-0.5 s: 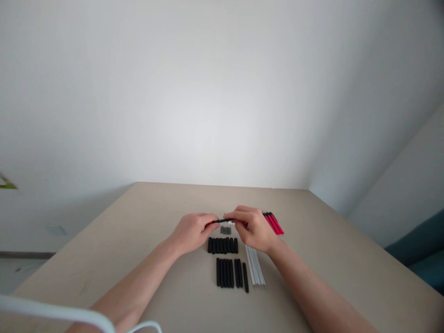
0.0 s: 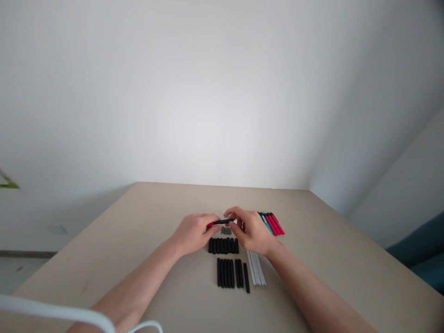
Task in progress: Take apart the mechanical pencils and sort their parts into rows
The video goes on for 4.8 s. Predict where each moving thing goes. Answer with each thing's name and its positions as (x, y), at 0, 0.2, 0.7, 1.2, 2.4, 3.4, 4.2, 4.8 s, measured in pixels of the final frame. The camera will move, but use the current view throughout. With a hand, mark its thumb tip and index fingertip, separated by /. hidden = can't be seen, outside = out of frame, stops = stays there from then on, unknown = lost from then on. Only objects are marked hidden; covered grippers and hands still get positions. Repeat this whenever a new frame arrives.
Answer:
silver cone pen tip: hidden hidden hidden hidden hidden (232, 211) (226, 218) (227, 219)
left hand: (220, 226)/(219, 227) (219, 226)/(217, 229) (220, 228)/(219, 229) (219, 227)/(219, 229) (219, 222)/(214, 230) (217, 221)/(210, 230) (217, 222)/(213, 230) (218, 223)/(215, 229)
right hand: (233, 224)/(225, 218) (233, 226)/(228, 220) (228, 226)/(224, 226) (226, 225)/(223, 228) (248, 213)/(244, 212) (237, 209)/(234, 210) (227, 219)/(224, 219) (228, 221)/(225, 221)

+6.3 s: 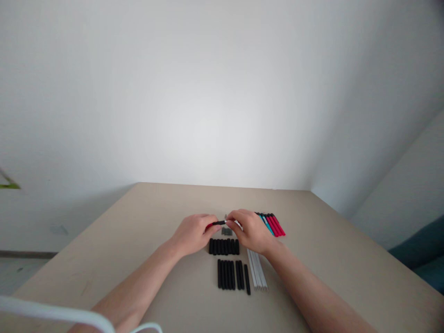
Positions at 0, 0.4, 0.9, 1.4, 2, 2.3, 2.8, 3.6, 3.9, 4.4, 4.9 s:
pink and black pen: (211, 225) (218, 224) (222, 211) (224, 209) (223, 211) (223, 213) (224, 212) (226, 207) (234, 210) (234, 222) (230, 211)
black rubber grip sleeve: (220, 223) (222, 223) (234, 210) (236, 209) (234, 211) (235, 212) (235, 212) (238, 204) (246, 203) (238, 205) (231, 196)
silver cone pen tip: (226, 222) hidden hidden hidden hidden hidden hidden (247, 201) (254, 199) (240, 197) (232, 187)
left hand: (219, 226)/(215, 232) (217, 221)/(214, 235) (205, 202)/(205, 218) (208, 206)/(206, 215) (209, 204)/(207, 221) (210, 209)/(208, 220) (211, 211)/(210, 218) (213, 209)/(213, 221) (222, 224)/(228, 211) (233, 256)/(238, 256) (229, 242)/(236, 236)
right hand: (229, 222)/(228, 226) (228, 222)/(230, 228) (242, 208)/(251, 221) (244, 206)/(255, 221) (244, 209)/(251, 223) (244, 210)/(252, 224) (244, 209)/(252, 224) (238, 207)/(235, 207) (246, 200)/(238, 205) (237, 205)/(233, 218) (230, 211)/(223, 214)

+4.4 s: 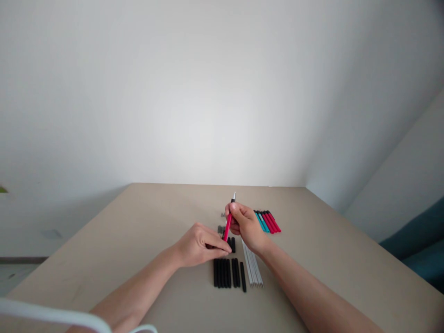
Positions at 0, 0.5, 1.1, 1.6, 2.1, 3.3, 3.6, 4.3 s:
pink and black pen: (229, 220) (224, 209) (220, 223) (217, 230) (217, 233) (177, 204) (169, 206) (156, 205)
black rubber grip sleeve: (232, 203) (225, 194) (224, 237) (218, 246) (218, 249) (171, 222) hidden hidden
silver cone pen tip: (234, 195) (226, 185) (228, 250) (219, 259) (218, 263) hidden hidden hidden
left hand: (228, 254)/(233, 254) (224, 241)/(231, 234) (214, 211)/(212, 197) (216, 215)/(218, 202) (216, 217)/(219, 204) (180, 205)/(179, 207) (171, 209)/(170, 210) (156, 208)/(153, 209)
right hand: (232, 203)/(228, 216) (225, 209)/(218, 213) (220, 216)/(215, 209) (216, 224)/(217, 199) (216, 224)/(218, 203) (226, 208)/(226, 200) (226, 207)/(225, 201) (252, 193)/(251, 191)

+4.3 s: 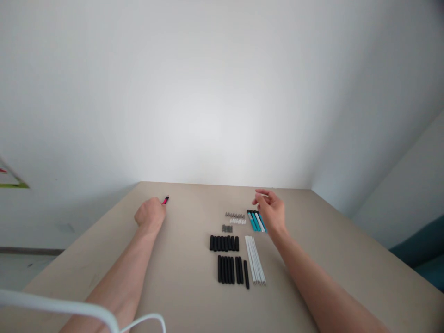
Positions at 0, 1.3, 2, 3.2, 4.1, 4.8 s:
pink pen barrel with black cap: hidden (281, 223) (256, 205) (217, 213) (218, 215) (220, 217)
white pen refill: (259, 259) (259, 259) (259, 259) (259, 259) (260, 261) (267, 253)
left hand: (163, 206)/(161, 207) (161, 207)/(159, 207) (190, 197)/(190, 189) (212, 217)/(213, 223) (213, 219)/(213, 224) (216, 219)/(216, 221)
right hand: (257, 194)/(256, 192) (280, 216)/(279, 216) (257, 205)/(255, 204) (245, 224)/(241, 225) (262, 238)/(261, 240) (257, 231)/(259, 232)

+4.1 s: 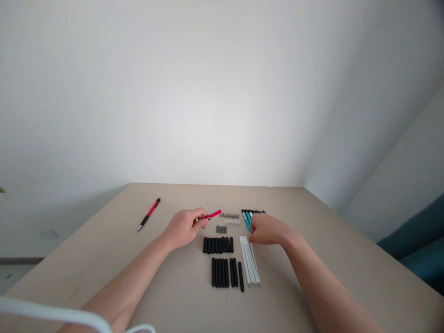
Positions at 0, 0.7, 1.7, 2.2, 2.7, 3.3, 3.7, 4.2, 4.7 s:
white pen refill: (255, 261) (261, 252) (273, 233) (279, 225) hidden hidden hidden hidden (248, 208)
small white plastic pen part: hidden (239, 221) (240, 217) (241, 217) (223, 214) (224, 212) hidden hidden hidden
right hand: (256, 237)/(256, 239) (252, 230)/(253, 231) (245, 218)/(240, 215) (246, 219)/(244, 222) (229, 217)/(218, 211) (226, 213)/(224, 213) (225, 218)/(221, 214) (238, 225)/(230, 189) (235, 232)/(225, 192)

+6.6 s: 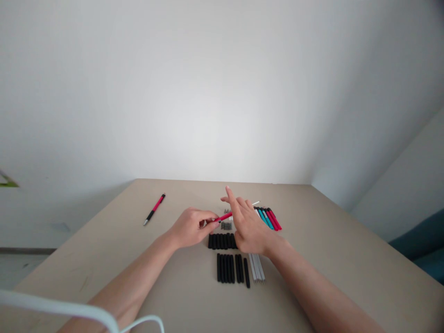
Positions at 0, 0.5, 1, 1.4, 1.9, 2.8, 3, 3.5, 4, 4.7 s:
pink pen barrel with black cap: (222, 217) (219, 212) (215, 206) (218, 212) (209, 214) stops
white pen refill: (253, 204) (247, 204) (224, 193) (233, 203) (221, 213) (216, 212) stops
small metal spring: hidden hidden hidden hidden (230, 225) (231, 220) (232, 218) (233, 213) (227, 211) (228, 211)
left hand: (218, 223)/(217, 230) (215, 224)/(214, 233) (213, 212)/(215, 217) (213, 219)/(214, 223) (215, 217)/(218, 217) (213, 213)/(214, 222) (214, 214)/(213, 224) stops
right hand: (241, 232)/(229, 189) (228, 242)/(203, 207) (235, 210)/(231, 206) (237, 203)/(236, 200) (226, 211)/(226, 219) (233, 218)/(230, 220) (234, 219)/(231, 220) (236, 216)/(232, 213) (230, 209)/(229, 211) (231, 213)/(230, 214)

